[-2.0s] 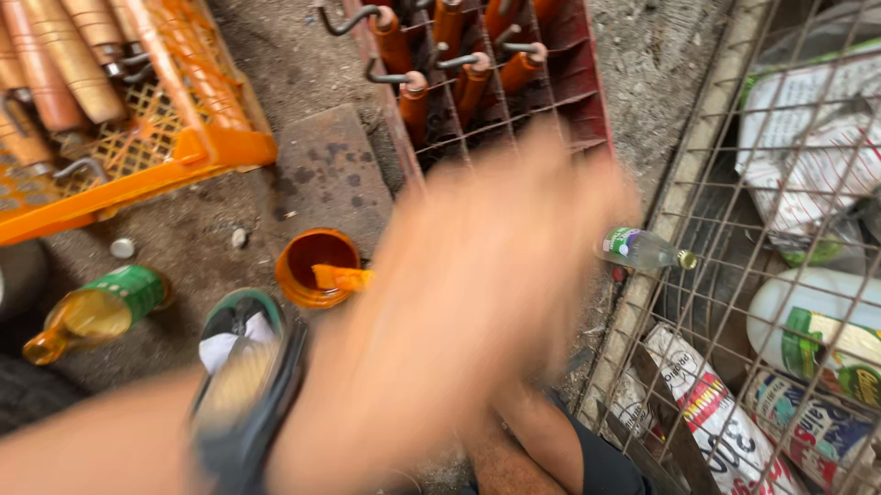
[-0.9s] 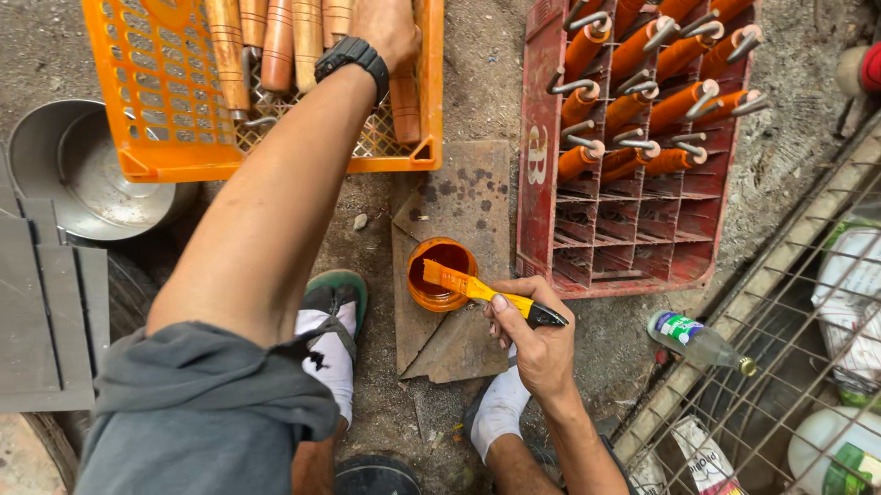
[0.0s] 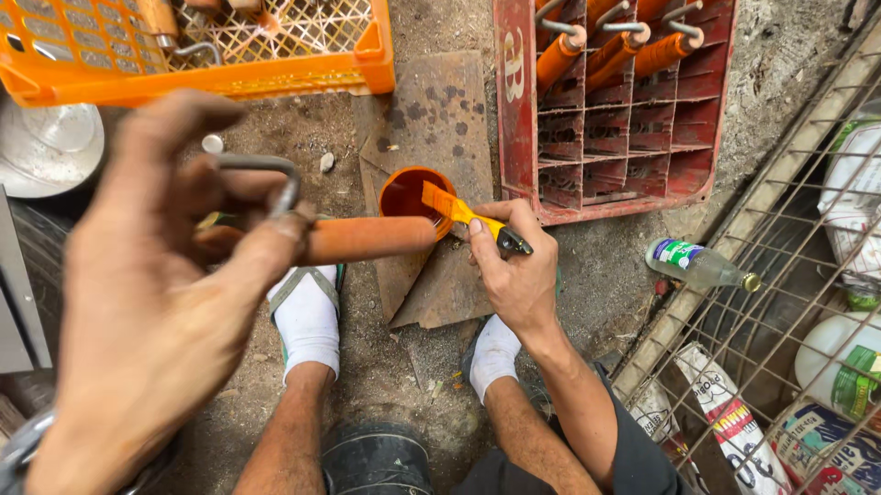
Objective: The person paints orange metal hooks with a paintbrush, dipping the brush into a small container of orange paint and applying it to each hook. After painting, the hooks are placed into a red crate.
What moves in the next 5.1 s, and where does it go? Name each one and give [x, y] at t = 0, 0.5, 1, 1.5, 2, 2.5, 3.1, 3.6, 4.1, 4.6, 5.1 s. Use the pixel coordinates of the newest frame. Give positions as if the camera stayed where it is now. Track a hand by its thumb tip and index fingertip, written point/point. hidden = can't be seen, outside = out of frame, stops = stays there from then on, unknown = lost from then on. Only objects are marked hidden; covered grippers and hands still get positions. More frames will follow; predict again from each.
yellow paintbrush with black tip: [471, 219] [461, 218] [470, 222] [462, 247] [471, 240] [470, 213] [466, 238] [457, 243] [475, 223] [456, 216] [466, 232]
metal hook with reddish wooden handle: [337, 238] [371, 222] [375, 223] [377, 219] [379, 217] [382, 221] [379, 223] [385, 215] [382, 218] [376, 212] [372, 213]
left hand: [293, 210]/[239, 95] [342, 226]/[332, 178] [335, 227]/[327, 199] [333, 223]/[328, 198] [335, 219]/[331, 194] [339, 228]/[335, 192] [343, 235]/[350, 199] [345, 235]/[356, 200] [335, 247]/[357, 220] [347, 277]/[379, 244] [340, 283]/[373, 246]
right hand: [478, 223]/[481, 219] [459, 223]/[466, 213] [476, 228]/[475, 222] [497, 253]/[486, 238] [504, 241]/[493, 232] [472, 217]/[477, 212] [487, 241]/[477, 231] [487, 239]/[474, 232] [491, 224]/[489, 223] [447, 212]/[457, 207] [483, 234]/[473, 226]

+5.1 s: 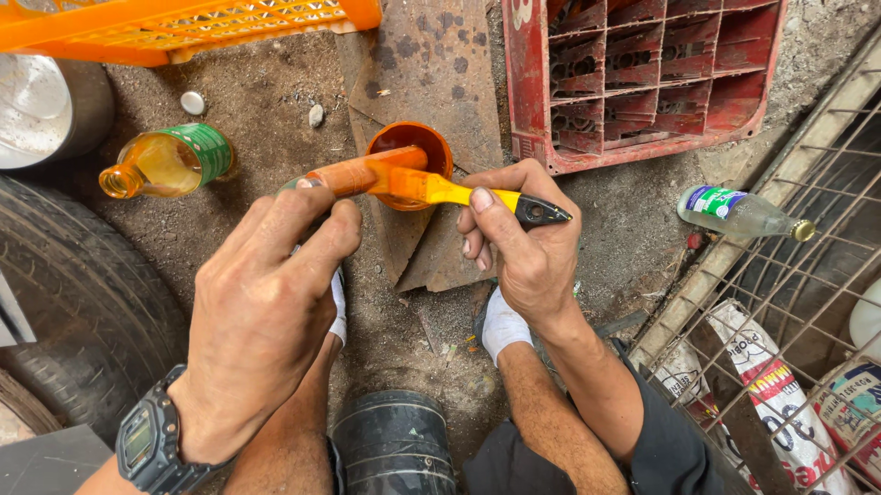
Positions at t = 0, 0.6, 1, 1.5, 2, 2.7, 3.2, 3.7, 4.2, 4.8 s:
yellow paintbrush with black tip: [465, 195] [458, 198] [462, 199] [456, 209] [492, 194] [464, 184] [467, 185] [471, 203] [469, 191] [472, 173]
metal hook with reddish wooden handle: [350, 177] [372, 172] [369, 172] [373, 180] [369, 183] [368, 180] [365, 172] [362, 176] [365, 170] [367, 179]
left hand: [318, 261]/[351, 217] [325, 302]/[363, 242] [329, 318]/[364, 245] [330, 318]/[367, 248] [348, 244]/[338, 216] [329, 252]/[320, 231] [325, 252]/[321, 230] [323, 262]/[323, 234] [316, 254]/[316, 223] [290, 240]/[301, 210]
right hand: [485, 197]/[475, 187] [497, 197]/[480, 186] [501, 201]/[486, 191] [493, 210]/[479, 199] [503, 196]/[499, 195] [455, 180]/[467, 174] [468, 185]/[468, 185] [497, 205]/[485, 194] [511, 186]/[496, 182] [463, 171]/[474, 167]

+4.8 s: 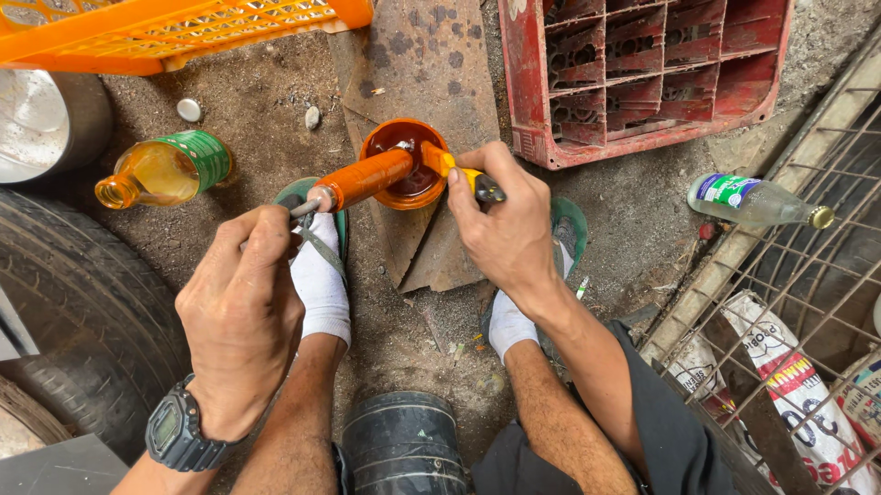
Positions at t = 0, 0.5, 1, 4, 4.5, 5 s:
yellow paintbrush with black tip: [461, 172] [469, 201] [475, 200] [485, 187] [478, 194] [488, 183]
metal hook with reddish wooden handle: [354, 183] [350, 185] [357, 179] outside stops
left hand: [279, 247]/[287, 217] [283, 247]/[288, 213] [278, 250]/[288, 216] outside unknown
right hand: [452, 170]/[463, 165] [494, 198]/[480, 189] [514, 199]/[498, 188] [509, 192]/[500, 182] [505, 197]/[495, 184] [505, 189]/[498, 177]

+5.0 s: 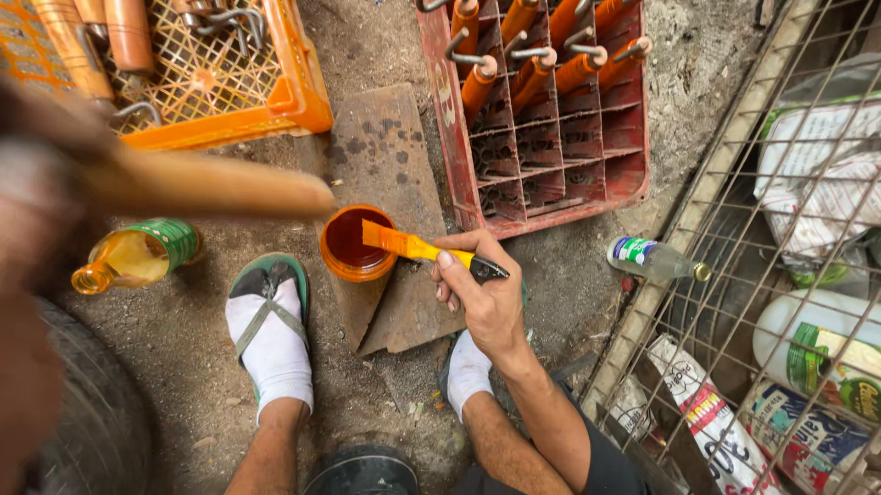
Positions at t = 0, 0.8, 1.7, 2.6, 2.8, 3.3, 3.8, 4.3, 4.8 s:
yellow paintbrush with black tip: [432, 252] [396, 256] [412, 263] [416, 279] [413, 277] [427, 259] [399, 239] [408, 268] [411, 267]
metal hook with pale wooden handle: [200, 187] [297, 265] [308, 264] [312, 258] [315, 258] [311, 264] [311, 267] [308, 269] [313, 261]
left hand: [103, 230]/[105, 193] [271, 278]/[258, 225] [269, 284]/[280, 270] [269, 279]/[280, 269] [274, 281]/[283, 274] [271, 281]/[279, 268] [272, 279]/[271, 260] [271, 278]/[263, 251] [278, 279]/[265, 245]
right hand: [447, 257]/[441, 246] [399, 262]/[402, 251] [420, 264]/[415, 257] [446, 279]/[439, 269] [445, 276]/[438, 268] [440, 259]/[436, 254] [391, 241]/[399, 236] [428, 266]/[420, 258] [441, 260]/[432, 256]

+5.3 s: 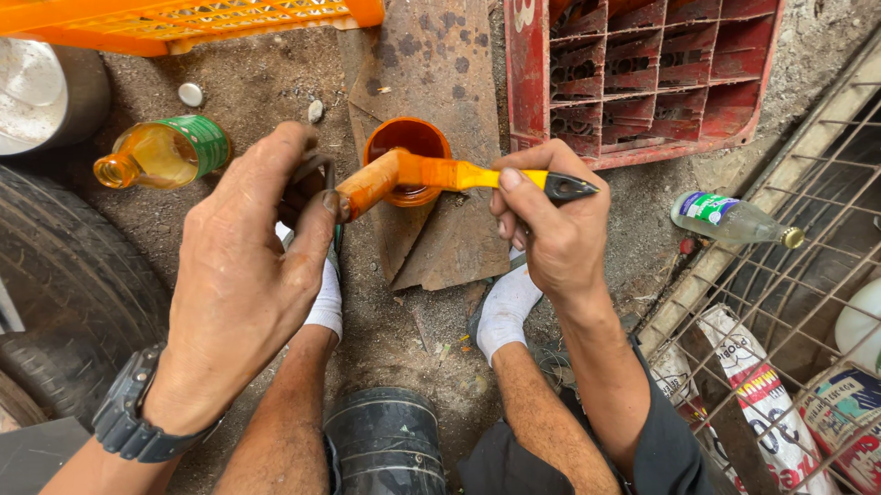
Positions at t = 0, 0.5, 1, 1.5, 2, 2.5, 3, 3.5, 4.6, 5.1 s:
yellow paintbrush with black tip: [489, 177] [455, 166] [470, 199] [478, 178] [461, 170] [471, 207] [488, 197] [492, 184] [476, 198] [483, 188]
metal hook with pale wooden handle: [362, 190] [366, 185] [374, 175] [369, 181] [362, 179] [361, 192] [359, 187] [356, 187] [361, 170] [363, 171]
left hand: [324, 202]/[308, 140] [331, 198]/[334, 159] [332, 209]/[345, 165] [324, 220]/[354, 177] [351, 256]/[384, 215] [371, 277]/[392, 250] [367, 296]/[393, 259] [357, 283]/[382, 254] [324, 271]/[340, 243] [323, 255]/[334, 234]
right hand: [508, 175]/[500, 170] [452, 163]/[456, 163] [505, 194]/[489, 186] [502, 169]/[492, 169] [455, 166]/[464, 162] [485, 206]/[475, 200] [522, 196]/[503, 188] [521, 182]/[511, 178] [511, 197]/[496, 188] [516, 187]/[504, 180]

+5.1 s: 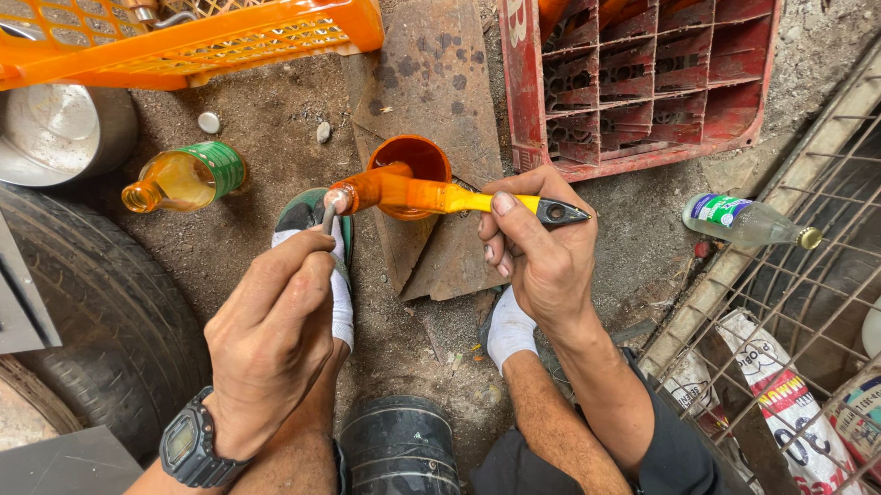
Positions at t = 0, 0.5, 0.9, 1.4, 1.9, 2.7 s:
yellow paintbrush with black tip: [475, 201] [493, 191] [497, 188] [489, 196] [520, 212] [473, 205]
metal hook with pale wooden handle: [359, 190] [348, 183] [310, 156] [429, 28] outside [745, 28]
left hand: [321, 273]/[328, 253] [292, 221]/[277, 202] [198, 211]/[172, 196] [311, 84]/[329, 72] outside unknown
right hand: [507, 199]/[496, 193] [507, 188]/[502, 187] [512, 191]/[503, 182] [502, 205]/[491, 194] [492, 206]/[488, 198] [487, 209]/[480, 200]

